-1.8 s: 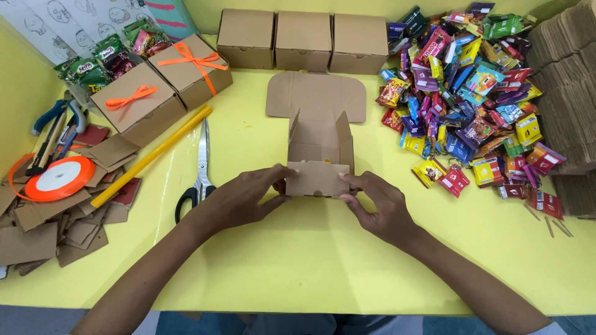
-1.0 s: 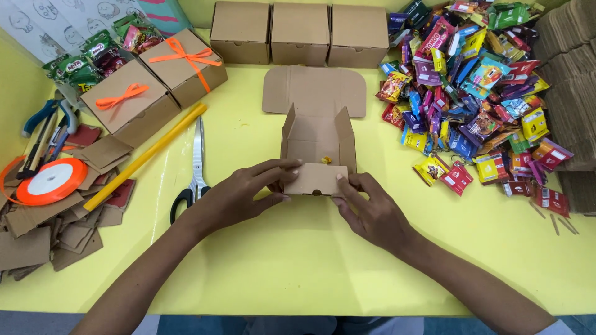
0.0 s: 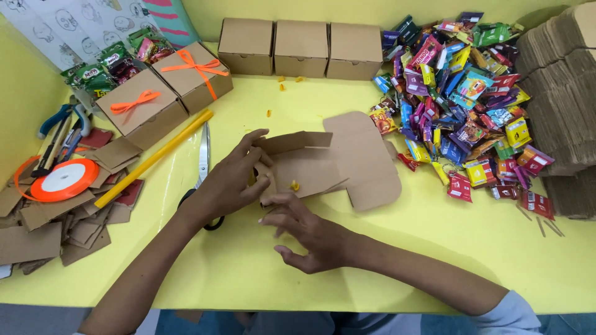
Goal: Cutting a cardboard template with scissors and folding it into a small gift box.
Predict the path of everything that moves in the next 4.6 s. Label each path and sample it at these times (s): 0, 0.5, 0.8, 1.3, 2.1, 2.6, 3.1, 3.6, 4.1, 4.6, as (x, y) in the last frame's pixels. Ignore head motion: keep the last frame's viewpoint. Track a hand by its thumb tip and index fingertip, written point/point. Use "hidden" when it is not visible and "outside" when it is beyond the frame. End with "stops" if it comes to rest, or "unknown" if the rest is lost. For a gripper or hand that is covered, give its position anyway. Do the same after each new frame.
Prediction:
open brown cardboard box with lid flap: (317, 167) (319, 221) (315, 222) (330, 212) (329, 213) (328, 215) (327, 208) (326, 205) (325, 204) (322, 216)
left hand: (268, 178)/(267, 170) (268, 180)/(270, 151) (278, 165)/(289, 145) (317, 150)/(322, 136) (299, 145)/(306, 141) (304, 146)/(308, 141) (320, 127)/(313, 134) (314, 126)/(307, 139) (315, 126)/(309, 134) (323, 134)/(318, 128)
right hand: (279, 246)/(264, 223) (288, 201)/(282, 191) (310, 184)/(304, 182) (348, 125)/(342, 112) (329, 148)/(326, 140) (332, 145)/(327, 138) (325, 140)/(322, 129) (323, 126)/(317, 129) (326, 138)/(319, 133) (324, 150)/(327, 139)

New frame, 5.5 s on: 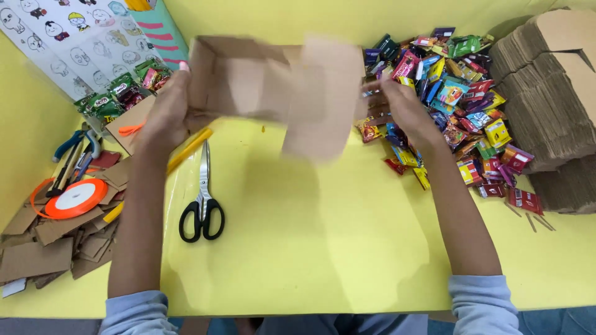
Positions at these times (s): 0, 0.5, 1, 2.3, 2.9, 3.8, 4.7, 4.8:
open brown cardboard box with lid flap: (270, 88) (339, 92) (314, 145) (324, 163) stops
thin yellow string bundle: (355, 121) (355, 121) (355, 121) (355, 121) (355, 121) (364, 115) (344, 123) (341, 123)
left hand: (192, 63)/(194, 78) (280, 134)/(276, 127) (262, 126)/(258, 121) (270, 130)/(274, 125) (280, 135)/(285, 130) (288, 140)/(269, 123) (314, 146)/(314, 132) (314, 147)/(314, 131)
right hand: (383, 73)/(360, 91) (364, 81)/(356, 80) (330, 119)/(326, 125) (374, 119)/(360, 124) (360, 129)/(353, 133) (365, 110)/(366, 110) (316, 141)/(310, 144) (318, 138)/(312, 141)

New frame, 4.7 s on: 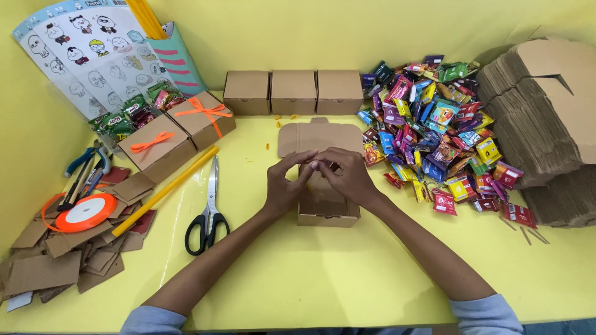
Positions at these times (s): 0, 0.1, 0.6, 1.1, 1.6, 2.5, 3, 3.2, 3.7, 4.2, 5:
thin yellow string bundle: (343, 142) (341, 143) (328, 148) (354, 144) (318, 160) (334, 160) (331, 165) (332, 168) (334, 163) (335, 164) (324, 165)
left hand: (315, 165)/(316, 151) (315, 165)/(316, 151) (323, 175)/(324, 159) (320, 171)/(321, 176) (309, 160)/(313, 168) (309, 160)/(315, 164) (311, 162)/(314, 162) (311, 162)/(313, 162) (313, 165)/(313, 164) (309, 162)/(315, 160) (316, 169)/(318, 165)
right hand: (317, 160)/(311, 162) (319, 157)/(313, 160) (340, 137)/(333, 141) (357, 129)/(357, 133) (319, 158)/(329, 172) (322, 156)/(326, 154) (314, 162)/(324, 169) (317, 161)/(324, 175) (320, 156)/(331, 168) (320, 157)/(331, 171) (327, 148)/(321, 162)

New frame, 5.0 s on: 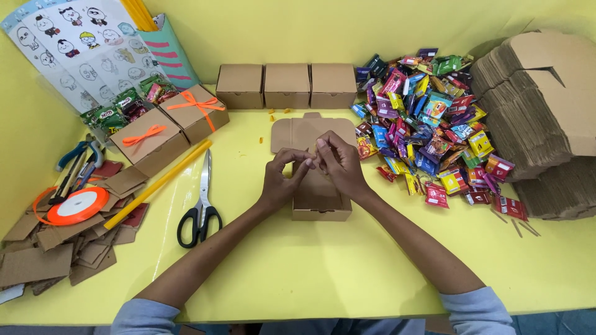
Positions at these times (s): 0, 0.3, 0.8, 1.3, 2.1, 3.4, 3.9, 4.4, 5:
left hand: (311, 163)/(312, 159) (310, 162)/(313, 161) (306, 159)/(310, 158) (303, 156)/(308, 158) (306, 158)/(305, 162) (304, 156)/(295, 148) (306, 157)/(308, 151) (306, 156)/(307, 151) (308, 158)/(303, 156)
right hand: (321, 141)/(315, 155) (335, 132)/(327, 145) (308, 153)/(303, 141) (308, 148)/(305, 150) (316, 154)/(307, 143) (301, 165)/(301, 163) (307, 162)/(309, 159) (309, 156)/(306, 153) (308, 152)/(305, 151)

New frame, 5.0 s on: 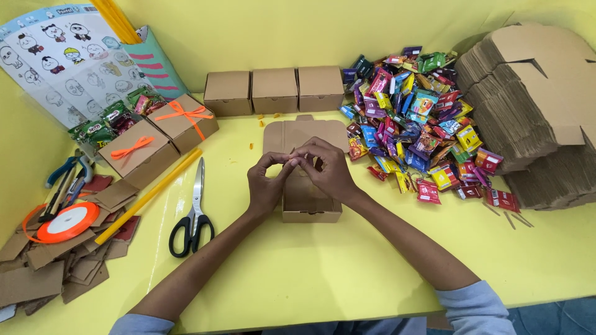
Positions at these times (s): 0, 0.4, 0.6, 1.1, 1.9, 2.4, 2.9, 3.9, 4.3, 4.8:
left hand: (296, 162)/(291, 160) (294, 160)/(290, 163) (291, 158)/(290, 163) (293, 160)/(289, 164) (293, 160)/(289, 158) (289, 158)/(288, 158) (285, 158)/(286, 158) (281, 156)/(281, 157) (280, 155)/(280, 156) (287, 156)/(288, 149)

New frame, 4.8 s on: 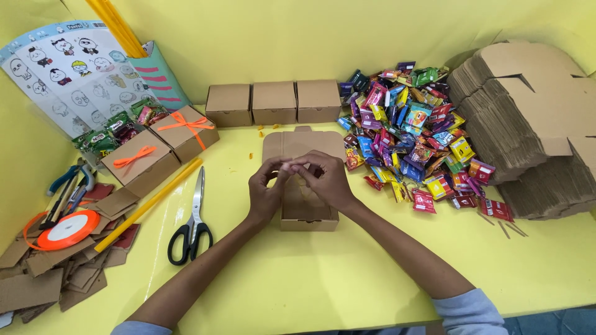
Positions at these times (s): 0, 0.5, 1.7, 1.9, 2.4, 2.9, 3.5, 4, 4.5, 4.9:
left hand: (288, 166)/(289, 159) (288, 165)/(293, 168) (265, 160)/(278, 163) (263, 160)/(277, 164) (292, 170)/(290, 153) (294, 170)/(293, 170) (287, 171)/(285, 174) (286, 178)/(281, 183) stops
right hand: (294, 165)/(290, 162) (296, 165)/(297, 163) (296, 166)/(298, 166) (299, 161)/(296, 161) (302, 160)/(294, 159) (297, 165)/(298, 166) (296, 163)/(292, 161) (298, 161)/(293, 158) (300, 159)/(295, 157) (303, 156)/(297, 155)

